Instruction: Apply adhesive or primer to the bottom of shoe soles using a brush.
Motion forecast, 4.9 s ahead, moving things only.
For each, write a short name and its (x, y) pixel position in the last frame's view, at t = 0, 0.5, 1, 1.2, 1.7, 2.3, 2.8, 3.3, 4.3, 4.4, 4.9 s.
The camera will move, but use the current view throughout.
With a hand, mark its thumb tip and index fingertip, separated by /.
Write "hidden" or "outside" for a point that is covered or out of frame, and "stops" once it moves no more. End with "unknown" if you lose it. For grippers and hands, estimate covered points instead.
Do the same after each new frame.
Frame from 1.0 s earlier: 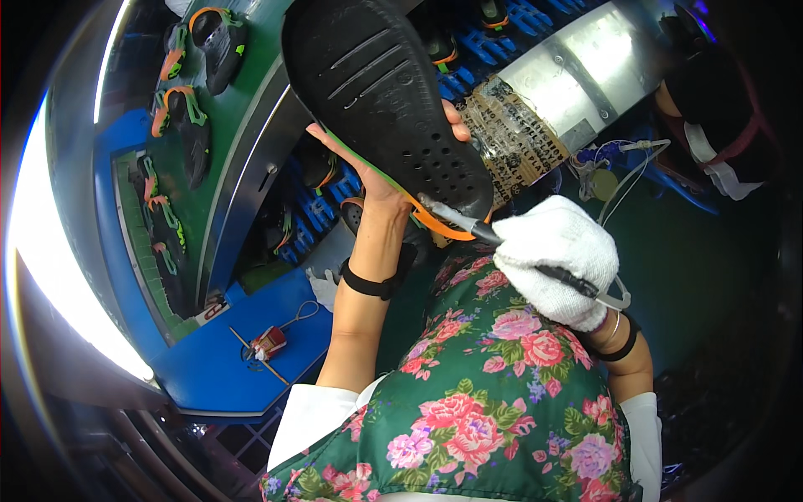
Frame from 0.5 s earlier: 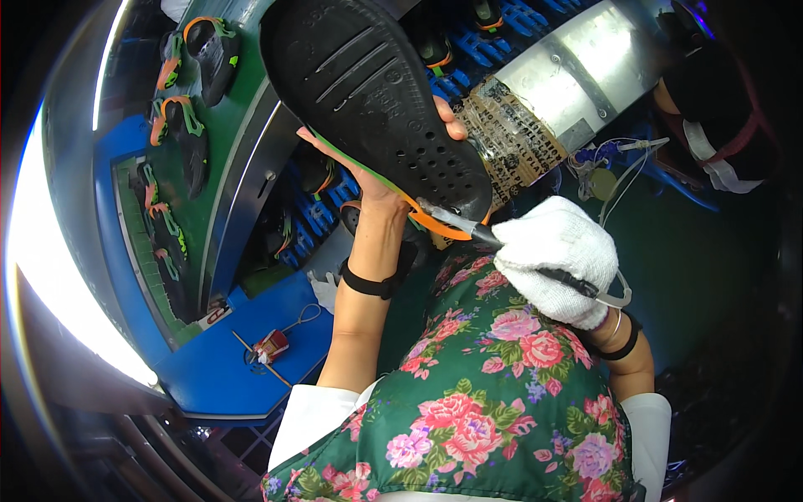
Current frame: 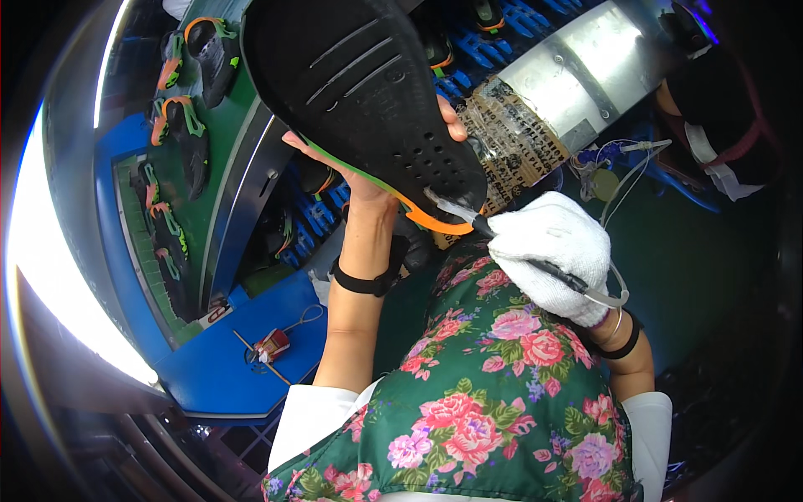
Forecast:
black shoe sole with orange and green trim: (366, 107) (396, 105) (411, 99) (406, 96) (418, 92) (476, 109) (495, 131) (480, 153) (492, 134) (494, 135) (486, 123)
black-handled glue brush with feed tube: (502, 236) (504, 244) (510, 239) (518, 227) (515, 227) (515, 244) (512, 236) (542, 138) (561, 117) (557, 110) (521, 146)
left hand: (275, 151)/(420, 90) (283, 132)/(440, 77) (291, 120)/(453, 67) (292, 114)/(451, 68) (304, 100)/(458, 57) (371, 75)/(497, 90) (451, 76)/(497, 113) (460, 141)/(490, 133) (432, 143)/(515, 119) (434, 145)/(517, 122) (428, 146)/(509, 123)
right hand: (503, 257)/(503, 247) (507, 265)/(507, 258) (514, 260)/(515, 253) (517, 249)/(517, 240) (519, 245)/(514, 233) (522, 268)/(509, 256) (520, 253)/(512, 250) (530, 149)/(525, 130) (558, 150)/(546, 120) (557, 151)/(543, 119) (530, 170)/(514, 140)

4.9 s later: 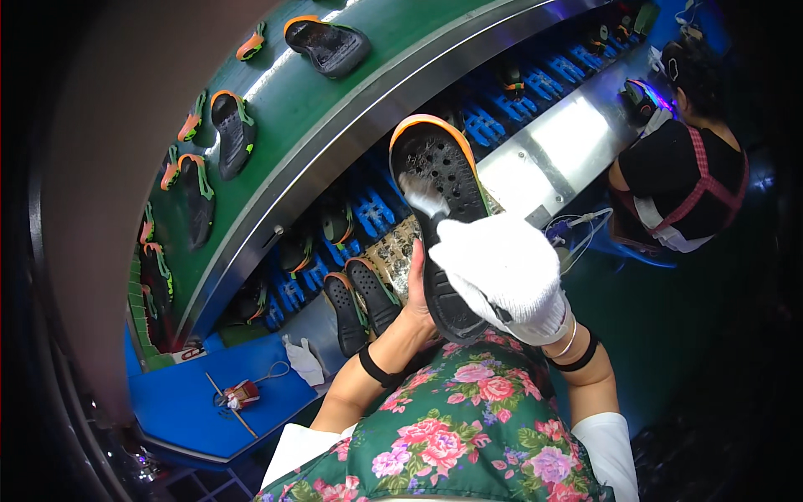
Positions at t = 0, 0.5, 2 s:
black shoe sole with orange and green trim: (444, 223) (425, 208) (403, 176)
black-handled glue brush with feed tube: (457, 251) (472, 227) (474, 279)
left hand: (396, 240)/(462, 224) (385, 216)/(448, 189) (363, 193)/(443, 153)
right hand: (465, 268)/(450, 248) (469, 252)/(464, 237) (470, 291)/(469, 281)

